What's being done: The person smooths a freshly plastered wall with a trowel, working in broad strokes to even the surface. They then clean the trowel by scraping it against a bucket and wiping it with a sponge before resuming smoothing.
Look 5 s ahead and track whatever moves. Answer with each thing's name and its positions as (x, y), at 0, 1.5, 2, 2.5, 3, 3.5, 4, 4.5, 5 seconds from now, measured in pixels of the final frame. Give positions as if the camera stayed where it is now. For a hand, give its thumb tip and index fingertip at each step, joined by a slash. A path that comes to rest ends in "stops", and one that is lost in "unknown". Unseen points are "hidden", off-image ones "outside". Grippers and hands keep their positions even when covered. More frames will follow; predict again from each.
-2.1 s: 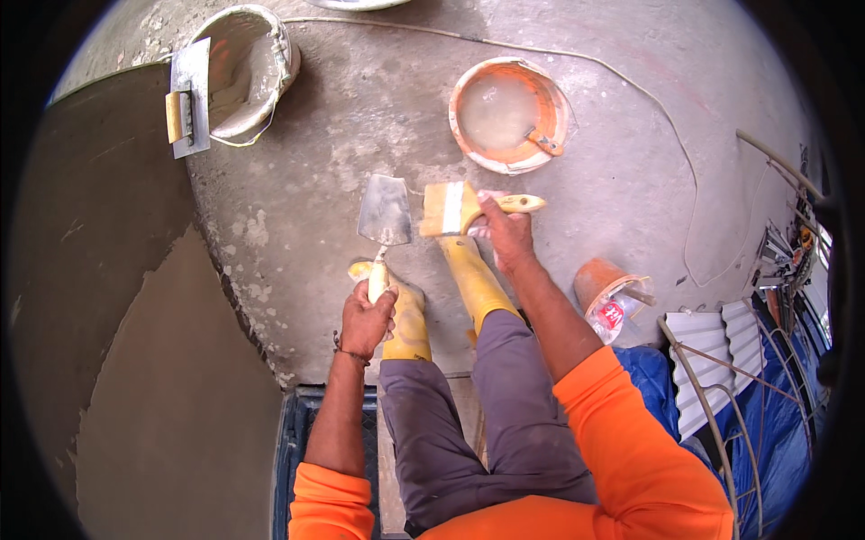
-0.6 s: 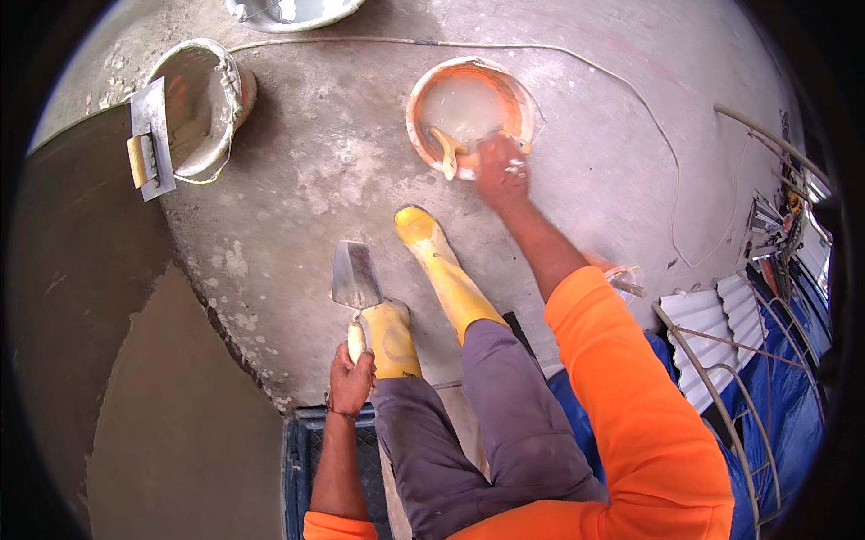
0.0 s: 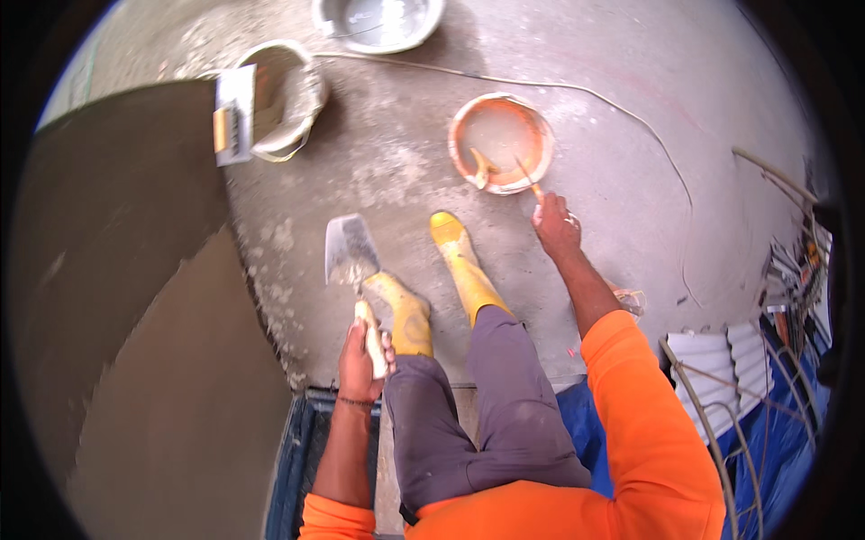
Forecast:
steel trowel with pale wooden handle: (358, 288) outside outside outside outside outside outside outside outside
metal scraper with orange handle: (531, 182) outside outside outside outside outside outside outside outside
left hand: (354, 317)/(380, 320) outside outside outside outside outside outside outside outside
right hand: (539, 209)/(549, 202) outside outside outside outside outside outside outside outside

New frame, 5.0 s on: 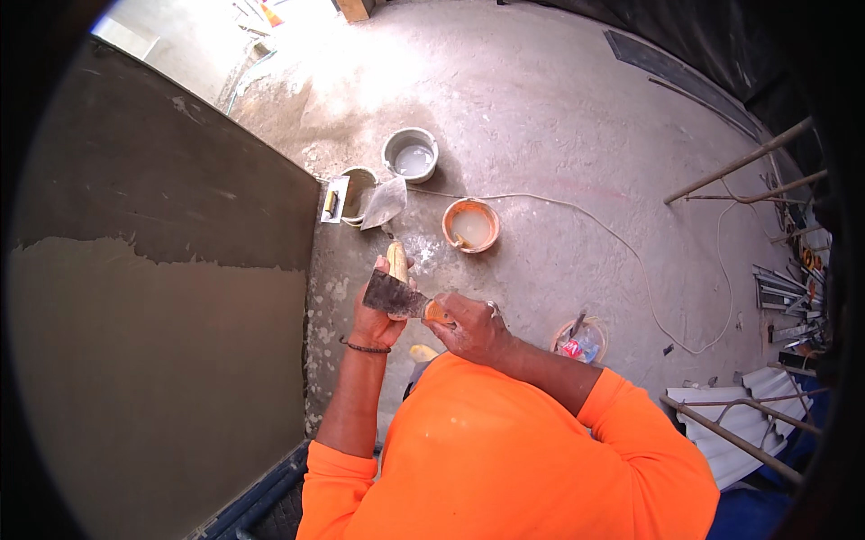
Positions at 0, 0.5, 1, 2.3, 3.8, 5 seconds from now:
steel trowel with pale wooden handle: (391, 236) (397, 238) (392, 242) (399, 249) stops
left hand: (366, 261)/(395, 259) (376, 265)/(401, 265) (374, 269)/(396, 276) (381, 276)/(401, 278) (386, 284)/(415, 288) (387, 278)/(414, 284)

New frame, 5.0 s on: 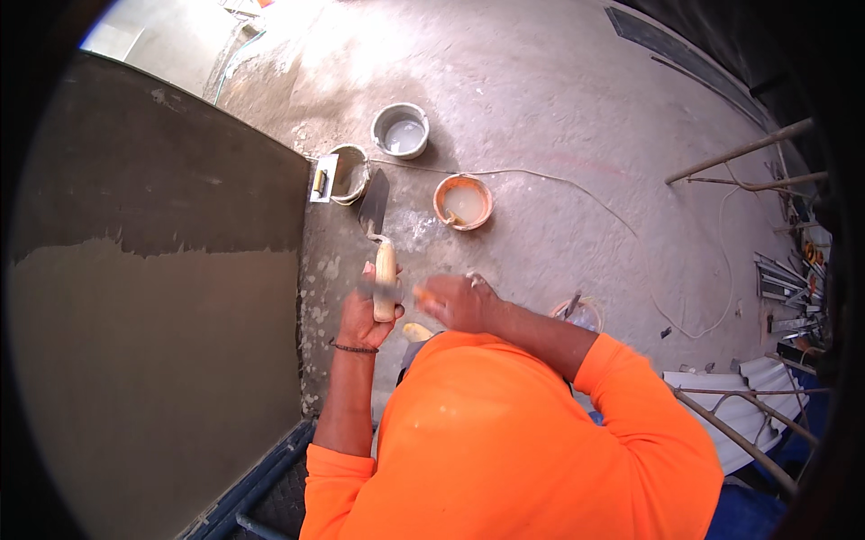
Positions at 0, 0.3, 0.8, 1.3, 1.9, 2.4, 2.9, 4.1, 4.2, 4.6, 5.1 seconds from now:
steel trowel with pale wooden handle: (380, 239) (376, 235) (374, 241) (382, 244) (384, 245) (389, 245) (385, 248) (377, 260) (375, 261) (366, 268) (349, 271)
metal scraper with orange handle: (404, 293) (406, 278) (407, 271) (407, 268) (404, 271) (394, 311) (399, 312) (387, 313) (382, 336) (376, 320) (351, 321)
left hand: (366, 263)/(395, 269) (365, 261)/(393, 264) (360, 264)/(386, 268) (362, 266)/(393, 267) (363, 270)/(396, 273) (363, 272)/(394, 272) (358, 269)/(390, 269) (348, 277)/(378, 278) (346, 277)/(377, 279) (337, 285)/(368, 285) (322, 289)/(346, 287)
right hand: (423, 308)/(426, 292) (420, 314)/(421, 295) (419, 297)/(421, 281) (423, 296)/(423, 277) (419, 293)/(423, 274) (418, 306)/(419, 288) (421, 318)/(420, 298) (405, 331)/(410, 313) (406, 349)/(405, 331) (397, 348)/(395, 329) (377, 336)/(383, 320)

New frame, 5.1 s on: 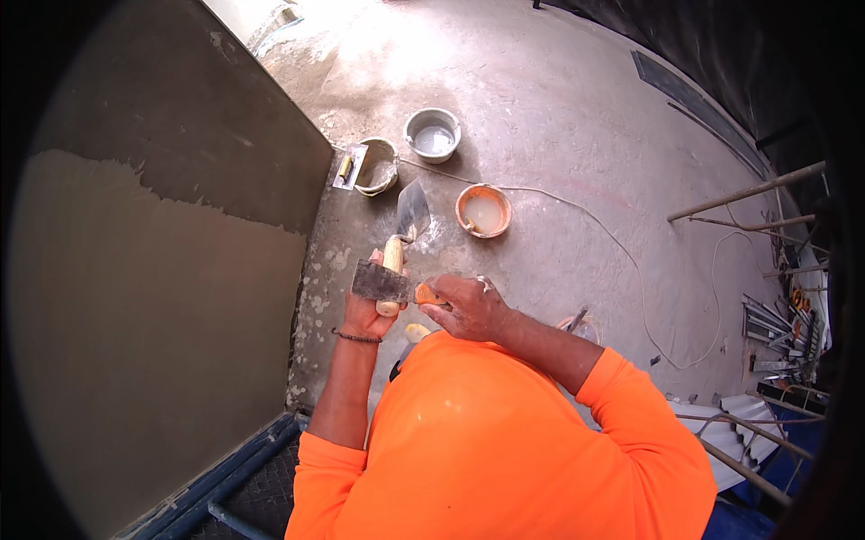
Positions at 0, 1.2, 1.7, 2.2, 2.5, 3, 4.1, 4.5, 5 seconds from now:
steel trowel with pale wooden handle: (404, 240) (389, 251) (383, 244) (372, 255) (365, 259) (357, 265) (385, 295) (433, 244) (466, 223)
metal scraper with orange handle: (403, 288) (395, 273) (382, 312) (386, 293) (380, 299) (370, 300) (490, 234) stops
left hand: (372, 254)/(396, 256) (361, 261)/(385, 261) (354, 265)/(387, 265) (346, 271)/(376, 271) (340, 272)/(372, 280) (330, 276)/(361, 281) (393, 305)/(390, 310) (437, 255)/(431, 265) (443, 276)/(439, 283)
right hand: (429, 306)/(437, 291) (410, 305)/(422, 293) (404, 332)/(411, 315) (400, 316)/(407, 306) (394, 321)/(397, 310) (382, 322)/(384, 309) (488, 240)/(497, 242) (486, 241)/(495, 246) (465, 230)/(471, 238)

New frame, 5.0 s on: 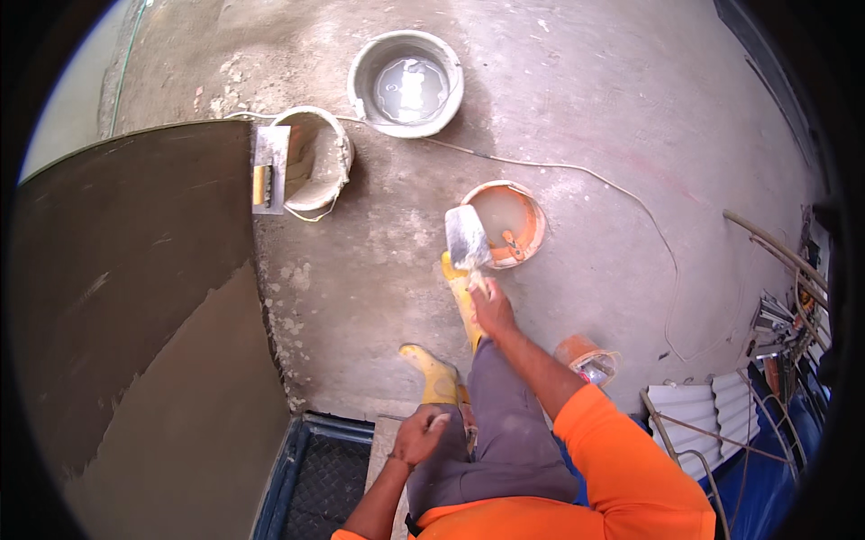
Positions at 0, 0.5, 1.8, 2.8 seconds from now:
steel trowel with pale wooden handle: (473, 265) (496, 232) (320, 189) (320, 189)
left hand: (442, 417)/(437, 416) (419, 434)/(418, 435) (468, 476)/(470, 473) outside
right hand: (472, 288)/(480, 283) (493, 249)/(502, 244) (362, 195)/(365, 191) (312, 529)/(286, 523)

